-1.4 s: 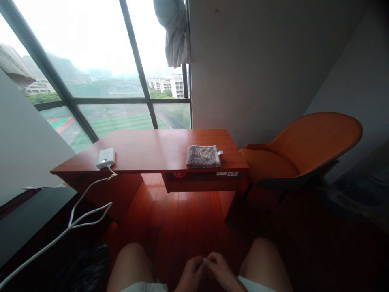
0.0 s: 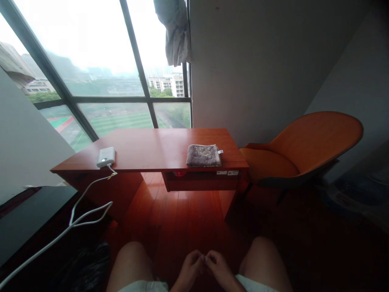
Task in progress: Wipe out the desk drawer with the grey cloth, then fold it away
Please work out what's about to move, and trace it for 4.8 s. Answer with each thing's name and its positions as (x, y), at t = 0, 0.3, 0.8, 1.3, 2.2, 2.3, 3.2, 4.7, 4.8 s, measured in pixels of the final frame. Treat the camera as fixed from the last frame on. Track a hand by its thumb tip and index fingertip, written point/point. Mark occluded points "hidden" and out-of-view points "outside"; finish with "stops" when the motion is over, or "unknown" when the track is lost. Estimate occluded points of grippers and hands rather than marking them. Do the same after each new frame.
left hand: (206, 255)/(204, 264) (206, 255)/(205, 264) (206, 254)/(205, 264) (206, 254)/(204, 264) (207, 257)/(204, 263) (207, 258)/(203, 264) (208, 261)/(205, 264) (213, 170)/(212, 154) (213, 170)/(212, 154)
right hand: (204, 255)/(206, 265) (204, 256)/(206, 267) (204, 256)/(205, 266) (204, 255)/(204, 266) (205, 260)/(204, 265) (205, 262)/(204, 266) (207, 264)/(205, 265) (214, 190)/(215, 190) (215, 188)/(215, 188)

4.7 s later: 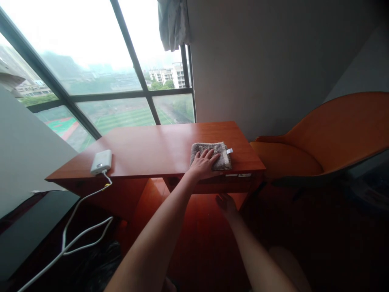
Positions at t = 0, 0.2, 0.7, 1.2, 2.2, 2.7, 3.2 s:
wooden desk drawer: (211, 187) (212, 187) (215, 199) (218, 213) (221, 237) (222, 241) (219, 244)
right hand: (223, 193)/(224, 193) (224, 191)/(224, 191) (226, 205)/(227, 205) (226, 230)/(227, 228) (231, 274)/(235, 274) (235, 268)/(232, 264) (238, 276)/(234, 270)

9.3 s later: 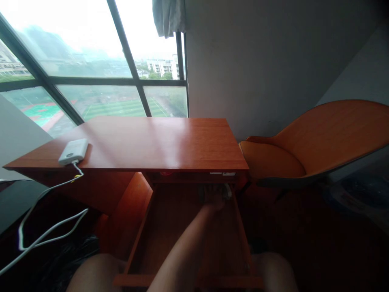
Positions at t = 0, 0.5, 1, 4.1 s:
grey cloth: (215, 193) (193, 194) (177, 195) (186, 252)
left hand: (225, 200)/(222, 184) (200, 201)/(202, 185) (185, 206)/(184, 190) (191, 266)/(194, 259)

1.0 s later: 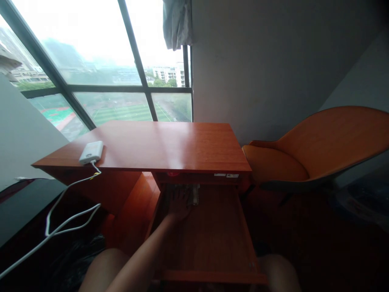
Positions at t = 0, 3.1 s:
grey cloth: (182, 195) (193, 247)
left hand: (190, 206)/(189, 190) (197, 261)/(199, 255)
right hand: (246, 259)/(245, 259) (214, 267)/(214, 262)

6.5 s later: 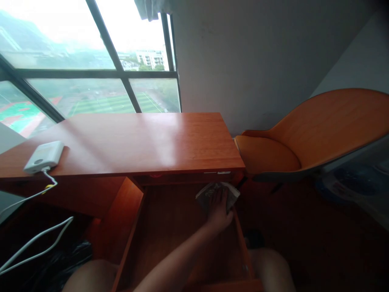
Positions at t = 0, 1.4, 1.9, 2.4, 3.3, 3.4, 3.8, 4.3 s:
grey cloth: (218, 196) (230, 244) (216, 283) (187, 247) (155, 208) (157, 204) (161, 193) (160, 207)
left hand: (230, 213)/(227, 189) (240, 269)/(252, 252) outside unknown

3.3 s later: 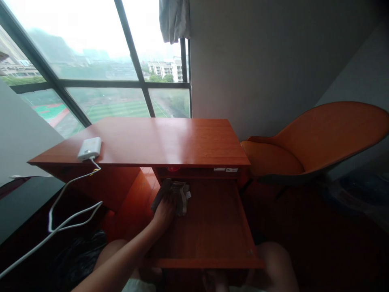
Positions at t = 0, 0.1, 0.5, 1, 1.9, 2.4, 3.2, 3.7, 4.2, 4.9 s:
grey cloth: (172, 196) (173, 193) (176, 185) (176, 196) (179, 185) (177, 192) (171, 243) (171, 242) (172, 209) (183, 186)
left hand: (172, 207)/(177, 196) (174, 201)/(178, 191) (178, 185)/(181, 177) (179, 206)/(181, 193) (182, 187)/(183, 175) (178, 201)/(179, 186) (165, 254)/(170, 243) (170, 259)/(170, 252) (176, 221)/(177, 203) (185, 186)/(182, 177)
right hand: (214, 254)/(213, 254) (215, 256)/(214, 255) (216, 259)/(216, 257) (216, 257)/(216, 255) (216, 258)/(215, 254) (217, 258)/(216, 254) (211, 270)/(216, 268) (208, 268)/(214, 265) (210, 269)/(216, 266) (213, 259)/(213, 262)

